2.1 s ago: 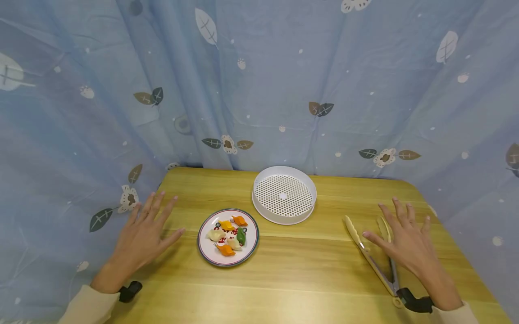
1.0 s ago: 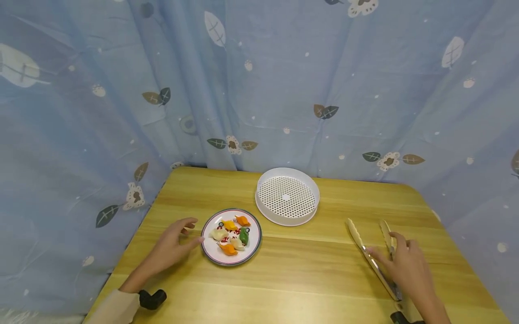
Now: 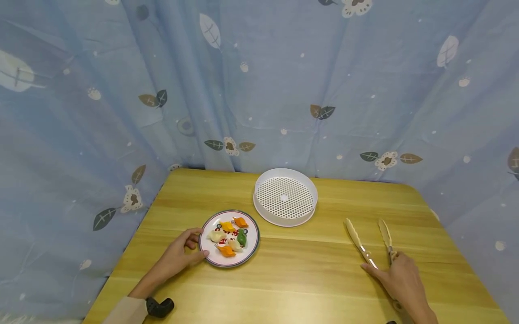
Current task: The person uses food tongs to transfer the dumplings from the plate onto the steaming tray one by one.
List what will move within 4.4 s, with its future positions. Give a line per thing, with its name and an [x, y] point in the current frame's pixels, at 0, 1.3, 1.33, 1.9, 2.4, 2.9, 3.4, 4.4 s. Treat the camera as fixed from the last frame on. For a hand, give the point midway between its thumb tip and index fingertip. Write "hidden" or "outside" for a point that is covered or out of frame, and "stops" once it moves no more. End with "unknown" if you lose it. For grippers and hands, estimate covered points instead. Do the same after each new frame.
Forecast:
metal tongs with cream tips: [379, 257] [368, 237] [366, 236] [343, 235] [315, 238] [296, 239] [283, 236] [271, 231]
right hand: [376, 265] [366, 245] [364, 246] [342, 242] [314, 246] [294, 245] [280, 240] [268, 236]

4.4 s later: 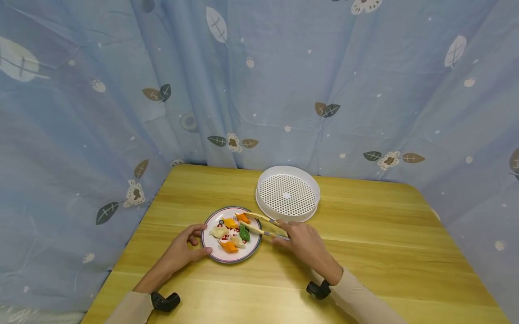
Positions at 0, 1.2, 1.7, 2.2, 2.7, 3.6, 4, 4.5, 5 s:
metal tongs with cream tips: [274, 229] [288, 221] [296, 211] [306, 204] [309, 192] [309, 190] [309, 191] [311, 192] [310, 199]
orange dumpling: [242, 218] [253, 204] [263, 193] [276, 183] [285, 175] [290, 176] stops
right hand: [271, 233] [282, 225] [292, 214] [302, 205] [307, 196] [307, 194] [309, 195] [310, 198] [308, 203]

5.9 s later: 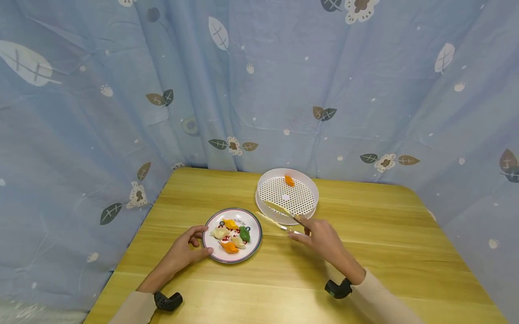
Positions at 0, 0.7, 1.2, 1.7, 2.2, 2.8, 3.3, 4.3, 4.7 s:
metal tongs with cream tips: [293, 224] [283, 240] [280, 245] [278, 245] [279, 243] [291, 231] [298, 215] [298, 197] [298, 192]
green dumpling: [244, 235] [244, 235] [244, 235] [245, 232] [246, 226] [257, 211] [266, 192] [276, 180] [278, 178]
right hand: [289, 229] [280, 245] [278, 254] [276, 252] [278, 248] [287, 235] [296, 217] [297, 198] [298, 200]

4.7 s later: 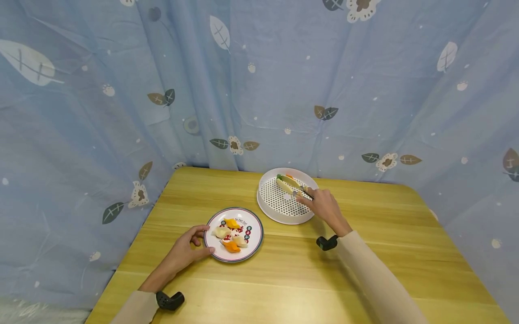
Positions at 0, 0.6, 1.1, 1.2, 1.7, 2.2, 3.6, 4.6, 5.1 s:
metal tongs with cream tips: [299, 192] [300, 193] [300, 193] [300, 193] [295, 205] [286, 222] [262, 232] [267, 227] [276, 219]
yellow dumpling: [232, 223] [232, 223] [232, 223] [232, 223] [232, 223] [232, 223] [232, 222] [236, 215] [243, 205]
right hand: [299, 199] [301, 201] [300, 196] [300, 198] [292, 207] [282, 229] [260, 238] [267, 236] [275, 230]

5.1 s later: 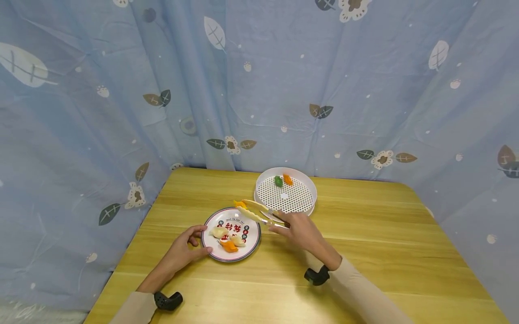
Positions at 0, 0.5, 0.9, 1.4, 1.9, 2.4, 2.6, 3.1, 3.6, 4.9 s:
metal tongs with cream tips: [272, 218] [283, 208] [290, 202] [294, 198] [293, 195] [291, 196] [291, 196] [291, 196] [292, 199] [284, 238]
yellow dumpling: [240, 204] [253, 191] [262, 185] [271, 182] [271, 181] [270, 183] stops
right hand: [271, 228] [280, 210] [288, 205] [293, 200] [292, 201] [291, 205] [291, 204] [290, 200] [290, 202] [282, 245]

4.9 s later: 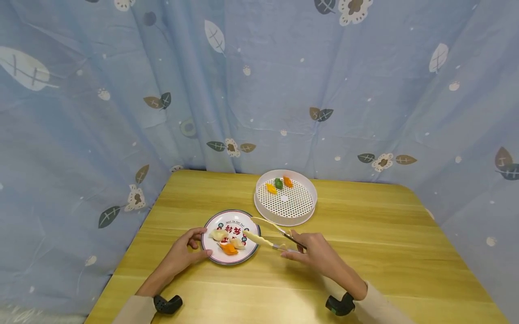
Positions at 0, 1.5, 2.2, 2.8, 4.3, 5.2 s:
metal tongs with cream tips: [284, 241] [272, 251] [274, 250] [281, 240] [298, 211] [293, 206]
white dumpling: [238, 243] [237, 241] [238, 238] [244, 224] [270, 193] [270, 196]
right hand: [282, 247] [270, 259] [271, 255] [277, 244] [297, 212] [291, 209]

